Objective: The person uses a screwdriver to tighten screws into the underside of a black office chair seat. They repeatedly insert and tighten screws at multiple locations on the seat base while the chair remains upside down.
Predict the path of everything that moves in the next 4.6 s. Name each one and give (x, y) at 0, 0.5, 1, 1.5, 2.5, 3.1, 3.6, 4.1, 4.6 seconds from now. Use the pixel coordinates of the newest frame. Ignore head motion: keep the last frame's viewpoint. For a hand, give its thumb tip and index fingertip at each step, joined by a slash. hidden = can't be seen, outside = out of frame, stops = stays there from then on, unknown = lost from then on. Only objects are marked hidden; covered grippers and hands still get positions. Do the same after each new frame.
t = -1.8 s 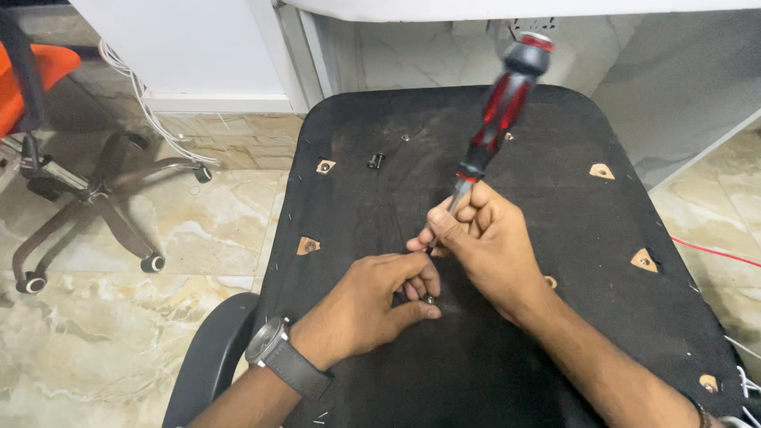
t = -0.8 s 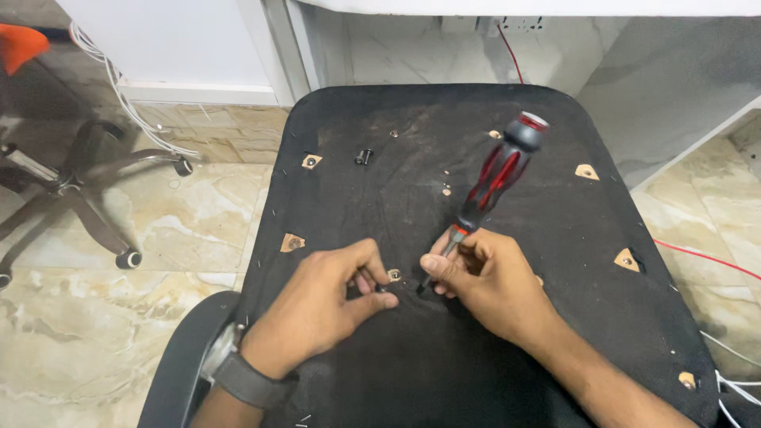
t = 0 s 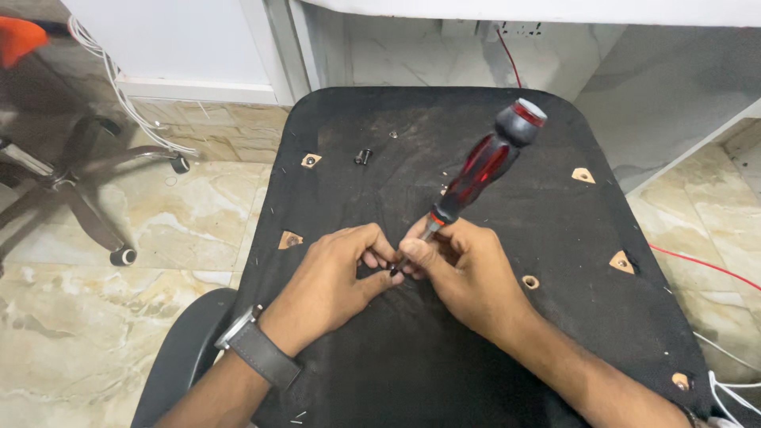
red and black screwdriver: (471, 181) (378, 162) (439, 144) (436, 162) (421, 175) (409, 168) (417, 181) (409, 176) (415, 185)
right hand: (405, 241)/(404, 250) (403, 218)/(401, 230) (421, 208)/(413, 207) (399, 234)/(400, 226) (391, 243)/(398, 239) (399, 242)/(385, 240) (395, 253)/(390, 243) (402, 240)/(385, 238) (395, 249)/(392, 241)

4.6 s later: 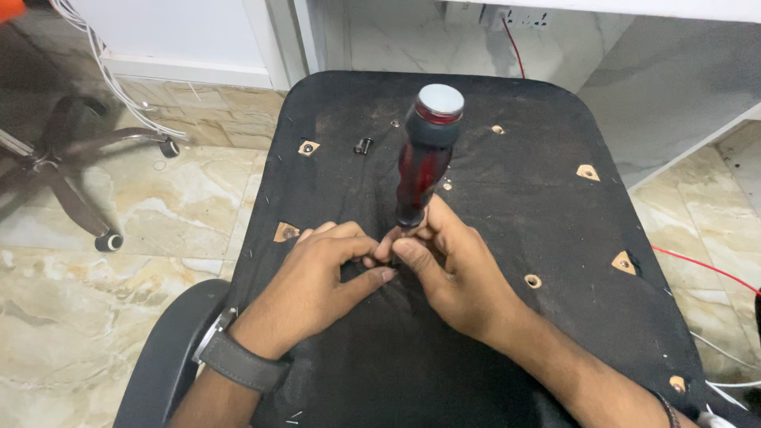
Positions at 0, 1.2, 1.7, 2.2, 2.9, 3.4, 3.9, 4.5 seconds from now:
red and black screwdriver: (420, 176) (415, 178) (393, 170) (415, 175) (414, 167) (412, 158) (391, 175) (388, 175)
left hand: (389, 277)/(384, 262) (396, 283)/(378, 275) (400, 282)/(377, 273) (399, 283)/(376, 280) (399, 281)/(374, 273) (396, 279)/(382, 272) (396, 279)/(380, 273) (396, 280)/(389, 265)
right hand: (397, 243)/(394, 234) (389, 248)/(402, 247) (392, 243)/(386, 239) (394, 252)/(398, 244) (396, 239)/(389, 241) (397, 239)/(393, 236) (395, 244)/(395, 252) (392, 247)/(398, 251)

